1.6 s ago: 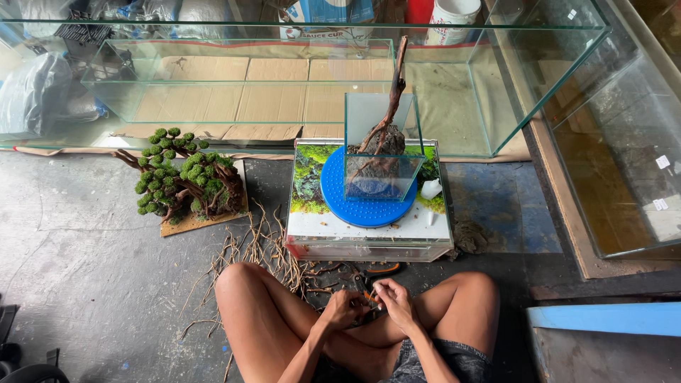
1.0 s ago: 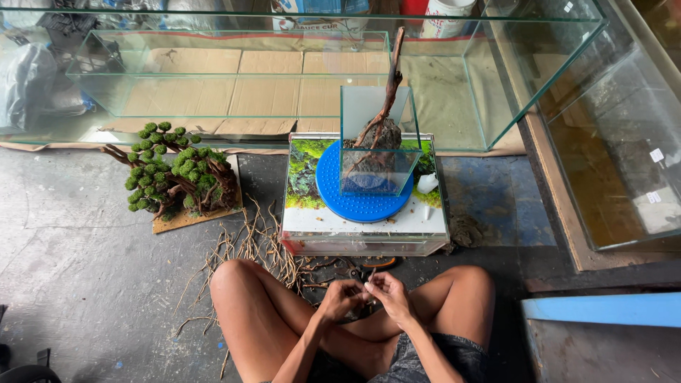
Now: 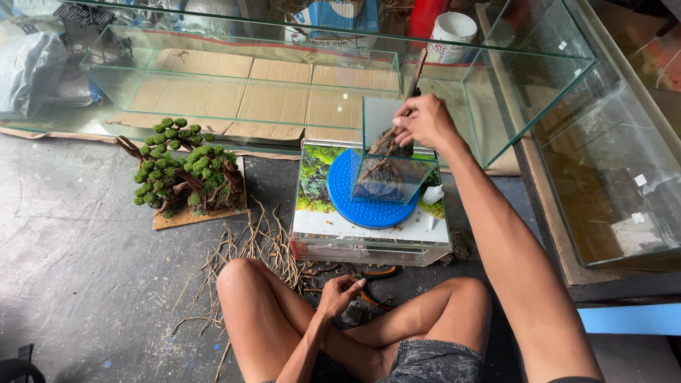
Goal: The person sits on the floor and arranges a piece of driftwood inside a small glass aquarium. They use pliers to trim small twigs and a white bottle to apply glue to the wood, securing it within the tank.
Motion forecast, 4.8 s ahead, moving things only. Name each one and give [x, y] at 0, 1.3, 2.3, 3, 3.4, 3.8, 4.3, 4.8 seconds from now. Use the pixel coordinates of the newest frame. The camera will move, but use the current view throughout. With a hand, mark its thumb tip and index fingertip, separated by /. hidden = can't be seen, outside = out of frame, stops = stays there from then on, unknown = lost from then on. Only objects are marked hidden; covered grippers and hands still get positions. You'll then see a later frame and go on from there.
small thin twig: [392, 132] [379, 156] [374, 168] stops
left hand: [364, 280]/[360, 291] [359, 282]/[356, 288] [359, 289]/[359, 290] stops
right hand: [393, 121]/[394, 124] [388, 155]/[391, 160] [389, 158]/[390, 156] [390, 160]/[391, 153] [392, 154]/[396, 155] [390, 155]/[394, 154] [391, 155]/[394, 157] [389, 157]/[398, 158]

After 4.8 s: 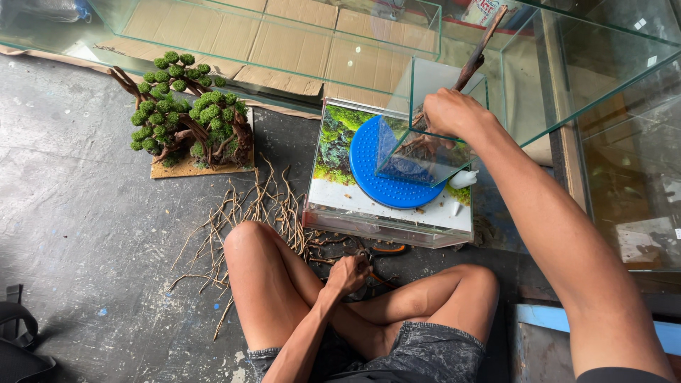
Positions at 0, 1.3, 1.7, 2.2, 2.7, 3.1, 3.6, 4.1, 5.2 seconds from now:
small thin twig: [413, 141] [414, 142] [413, 142] [414, 142] [415, 143] [470, 110] [477, 224] [341, 270] [347, 263]
orange-handled pliers: [377, 260] [377, 260] [377, 260] [377, 260] [377, 260] [377, 260] [377, 260] [368, 260] [367, 269]
left hand: [370, 270]/[369, 269] [370, 270]/[370, 269] [370, 271]/[369, 270] [369, 271]/[368, 270] [369, 272]/[368, 270] [382, 228]/[374, 241] [460, 237]/[460, 232] [346, 276]/[340, 280] [341, 271]/[346, 280]
right hand: [428, 132]/[439, 134] [430, 134]/[431, 134] [428, 133]/[433, 136] [428, 132]/[435, 137] [432, 131]/[439, 139] [491, 119]/[489, 118] [505, 235]/[496, 224] [372, 284]/[379, 250] [376, 284]/[367, 273]

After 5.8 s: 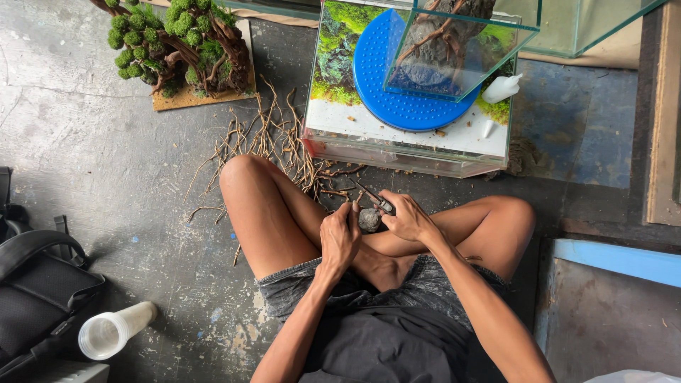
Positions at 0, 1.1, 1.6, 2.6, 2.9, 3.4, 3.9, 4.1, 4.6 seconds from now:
orange-handled pliers: [381, 203] [391, 203] [391, 200] [381, 204] [382, 205] [382, 205] [393, 207] [396, 209] [399, 213]
left hand: [353, 206]/[355, 218] [357, 203]/[353, 217] [358, 196]/[366, 207] [353, 200]/[362, 203] [353, 202]/[362, 205] [356, 201]/[364, 206] [359, 200]/[361, 213] [359, 202]/[353, 219] [357, 207]/[350, 218]
right hand: [387, 217]/[380, 210] [397, 215]/[394, 210] [387, 217]/[388, 214] [373, 215]/[375, 213] [378, 216]/[379, 214] [379, 216]/[379, 213] [395, 218]/[393, 215] [399, 222]/[399, 218] [407, 226]/[405, 221]

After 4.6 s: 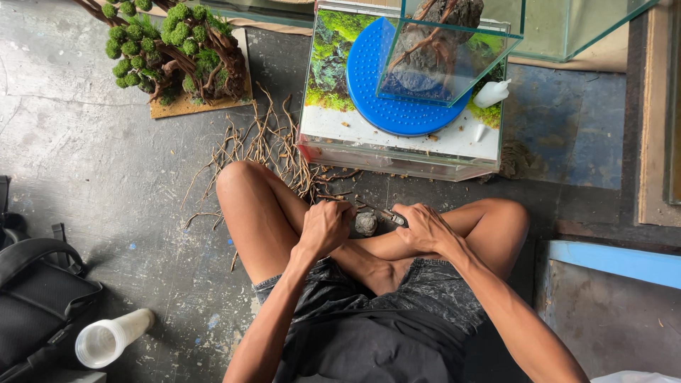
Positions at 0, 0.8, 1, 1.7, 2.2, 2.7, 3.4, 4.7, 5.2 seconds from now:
small thin twig: [358, 205] [364, 207] [364, 207] [366, 207] [359, 200] [364, 184] [471, 106] [412, 40] [409, 44]
orange-handled pliers: [394, 217] [394, 213] [394, 213] [395, 213] [398, 210] [374, 207] [383, 205] stops
left hand: [352, 212]/[345, 223] [358, 210]/[352, 224] [358, 209]/[353, 223] [360, 208]/[357, 224] [352, 204]/[348, 217] [362, 194]/[368, 205] [370, 181]/[386, 179] [368, 216]/[363, 224] [368, 216]/[364, 224]
right hand: [402, 230]/[400, 225] [400, 226]/[396, 224] [400, 227]/[397, 223] [399, 226]/[398, 222] [406, 223]/[397, 212] [376, 219]/[374, 196] [505, 98]/[510, 93] [426, 25]/[428, 31] [420, 30]/[426, 35]

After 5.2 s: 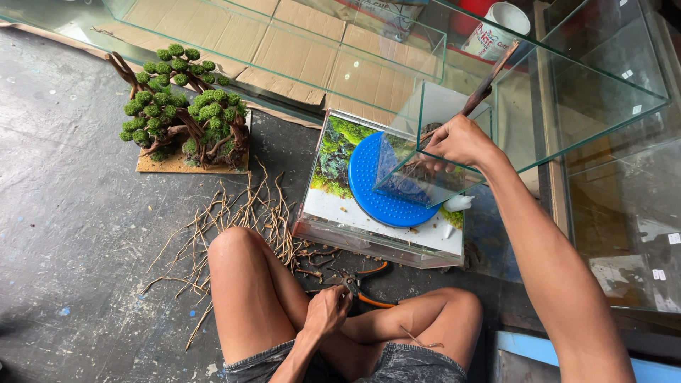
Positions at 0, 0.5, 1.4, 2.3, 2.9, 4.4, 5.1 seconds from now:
right hand: [422, 154]/[426, 159] [420, 164]/[428, 166] [423, 161]/[437, 162] [426, 164]/[428, 170] [431, 165]/[437, 172] [432, 152]/[435, 158] [428, 157]/[438, 159]

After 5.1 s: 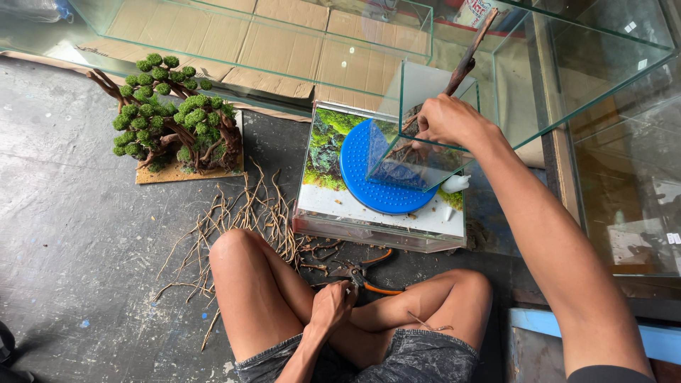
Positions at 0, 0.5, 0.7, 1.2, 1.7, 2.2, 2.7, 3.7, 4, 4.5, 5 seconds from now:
small thin twig: [405, 147] [405, 146] [405, 146] [405, 147] [411, 137] [383, 222] [359, 294] [395, 269] [397, 271] [400, 273] [455, 116]
left hand: [354, 290]/[347, 299] [354, 290]/[349, 298] [355, 291]/[348, 298] [354, 290]/[347, 299] [354, 290]/[350, 295] [354, 296]/[348, 300] [343, 221]/[341, 219] [395, 265]/[395, 278] [392, 270]/[393, 284] [394, 268]/[396, 284] [364, 268]/[365, 272]
right hand: [417, 139]/[427, 141] [422, 135]/[429, 142] [422, 133]/[430, 142] [424, 133]/[428, 144] [419, 129]/[424, 135] [434, 194]/[433, 195] [362, 296]/[359, 299] [399, 278]/[396, 273] [402, 281]/[395, 276] [405, 280]/[399, 276] [467, 114]/[463, 120]

